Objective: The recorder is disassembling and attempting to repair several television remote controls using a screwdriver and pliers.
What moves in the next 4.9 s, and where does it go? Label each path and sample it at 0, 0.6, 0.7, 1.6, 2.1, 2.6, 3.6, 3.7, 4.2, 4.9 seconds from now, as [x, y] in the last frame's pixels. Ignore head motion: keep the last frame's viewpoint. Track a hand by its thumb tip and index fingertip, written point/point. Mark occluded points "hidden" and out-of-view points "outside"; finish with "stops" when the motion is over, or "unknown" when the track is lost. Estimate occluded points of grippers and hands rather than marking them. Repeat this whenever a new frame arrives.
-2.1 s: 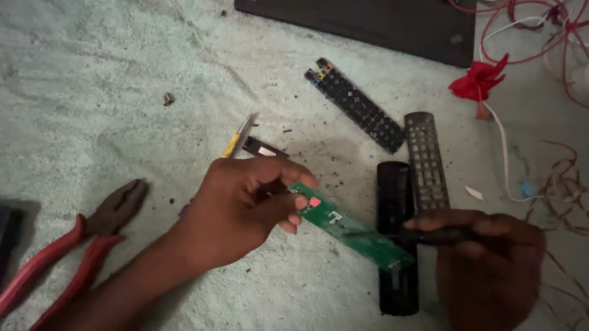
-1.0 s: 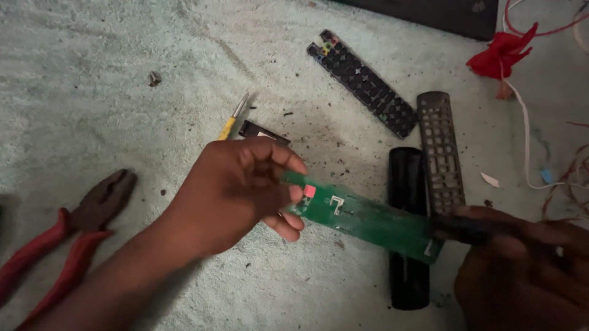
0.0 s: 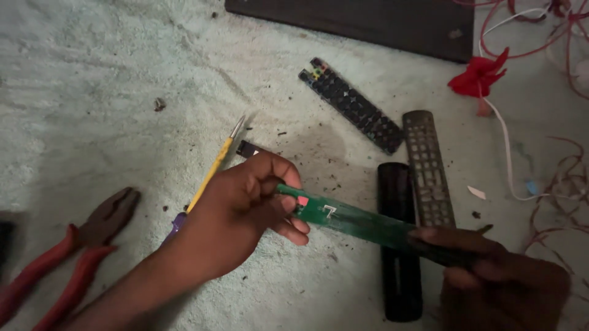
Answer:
green remote circuit board: [350, 219] [351, 228] [350, 228] [354, 227] [366, 219] [374, 221] [371, 221] [371, 222] [372, 226] [371, 230]
black-handled screwdriver: [428, 248] [419, 248] [415, 248] [432, 256] [439, 259] [427, 264] [439, 252] [436, 251] [439, 256] [449, 251]
left hand: [291, 200]/[298, 188] [292, 204]/[301, 191] [292, 205]/[302, 191] [290, 200]/[297, 190] [294, 203]/[299, 193] [299, 205]/[303, 194] [299, 210]/[304, 196] [299, 211]/[304, 197] [301, 212]/[308, 204] [305, 215]/[310, 205]

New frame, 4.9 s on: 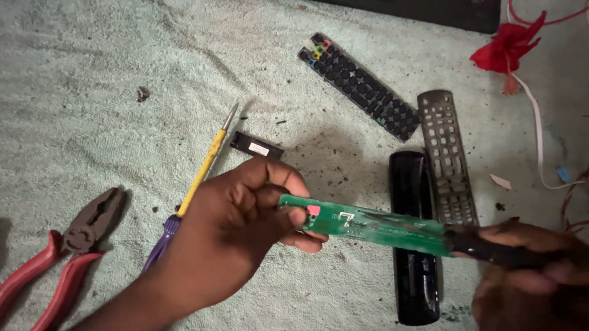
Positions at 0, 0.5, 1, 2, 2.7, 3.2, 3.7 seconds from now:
green remote circuit board: [375, 227] [379, 221] [380, 221] [375, 227] [401, 222] [413, 230] [425, 232]
black-handled screwdriver: [460, 242] [448, 243] [453, 237] hidden hidden hidden hidden
left hand: [303, 212]/[308, 200] [305, 219]/[311, 203] [305, 218]/[311, 202] [290, 219]/[295, 200] [309, 240]/[307, 224] [319, 264]/[311, 252] [319, 267]/[308, 252]
right hand: [510, 259]/[460, 243] [535, 258]/[472, 234] [533, 257]/[519, 247] [521, 269]/[541, 265] [398, 305]/[400, 293] [384, 290]/[389, 269] [391, 297]/[400, 270]

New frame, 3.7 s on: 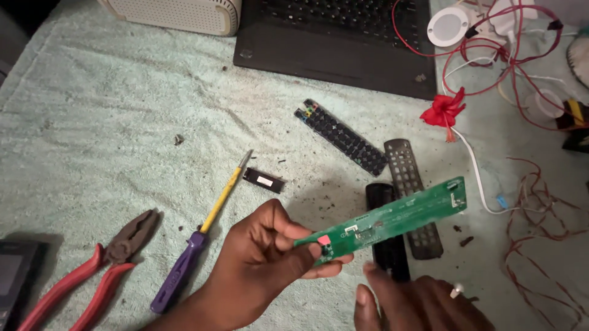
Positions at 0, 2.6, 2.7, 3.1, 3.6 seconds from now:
green remote circuit board: [382, 222] [403, 225] [398, 227] [399, 252] [400, 252]
left hand: [311, 252]/[303, 240] [315, 242]/[307, 237] [315, 246]/[310, 237] [309, 243]/[320, 242] [312, 259]/[326, 240]

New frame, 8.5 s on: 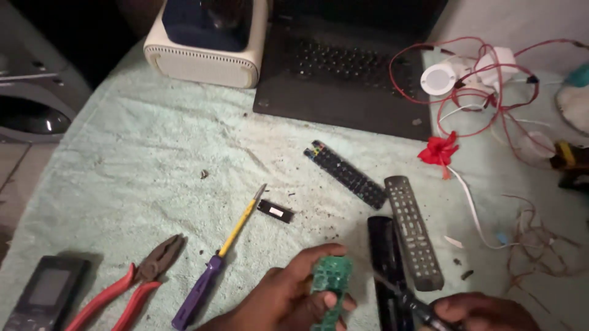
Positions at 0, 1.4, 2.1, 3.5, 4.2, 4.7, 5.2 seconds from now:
green remote circuit board: [327, 302] [314, 296] [318, 294] [301, 246] [326, 266] [348, 264] [335, 250]
black-handled screwdriver: hidden [421, 289] [408, 292] hidden hidden [444, 288] [471, 287]
left hand: [330, 293]/[341, 251] [323, 275]/[336, 256] [324, 283]/[343, 248] [295, 245]/[302, 200] [313, 274]/[318, 209] [320, 278]/[329, 239] [315, 271]/[321, 242]

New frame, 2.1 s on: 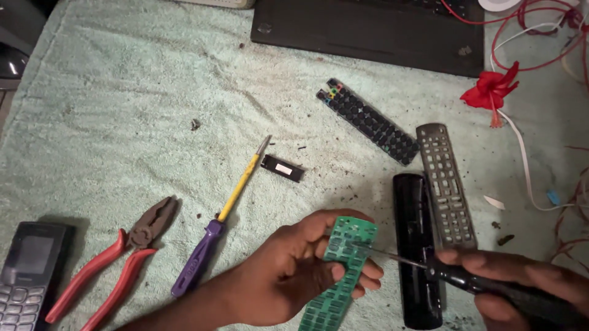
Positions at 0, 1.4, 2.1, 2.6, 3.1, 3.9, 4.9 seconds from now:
green remote circuit board: [337, 285] [315, 223] [344, 234] [373, 238] [361, 234] [368, 251] [371, 254]
black-handled screwdriver: [445, 273] hidden hidden [486, 262] [518, 259] [456, 259] [458, 270]
left hand: [345, 272]/[370, 227] [308, 221]/[316, 164] [332, 274]/[339, 179] [341, 272]/[354, 221] [334, 258]/[343, 223] [346, 272]/[361, 242] [345, 273]/[360, 242]
right hand: [483, 293]/[497, 260] [471, 310]/[442, 304] [384, 289]/[382, 268] [425, 299]/[440, 257] [535, 260]/[546, 213] [507, 278]/[447, 262] [477, 284]/[507, 272]

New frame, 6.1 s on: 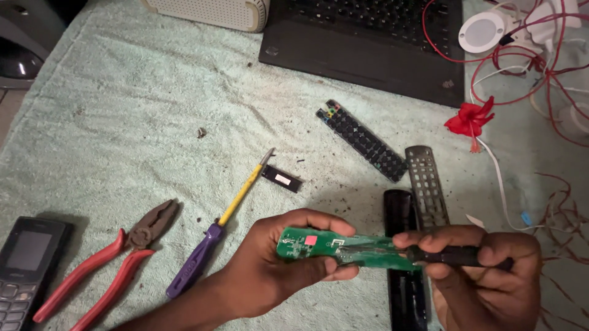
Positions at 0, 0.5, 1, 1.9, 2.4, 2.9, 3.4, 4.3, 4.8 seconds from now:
green remote circuit board: [355, 250] [356, 250] [356, 253] [356, 253] [349, 233] [351, 241] [342, 234] [360, 260] [360, 278]
black-handled screwdriver: [423, 255] [422, 254] [427, 262] [442, 281] [551, 284] [572, 284] [548, 273] [483, 265] [517, 265]
left hand: [332, 264]/[349, 236] [331, 265]/[349, 237] [335, 269]/[351, 240] [330, 261]/[347, 234] [316, 246]/[320, 219] [317, 247]/[324, 221] [308, 239]/[314, 213] [321, 282]/[326, 253] [373, 274]/[383, 253]
right hand: [437, 261]/[482, 249] [430, 263]/[473, 247] [439, 267]/[484, 251] [475, 294]/[451, 275] [537, 284]/[534, 269] outside/[585, 284] [583, 271]/outside [437, 266]/[437, 244] [461, 242]/[463, 239]

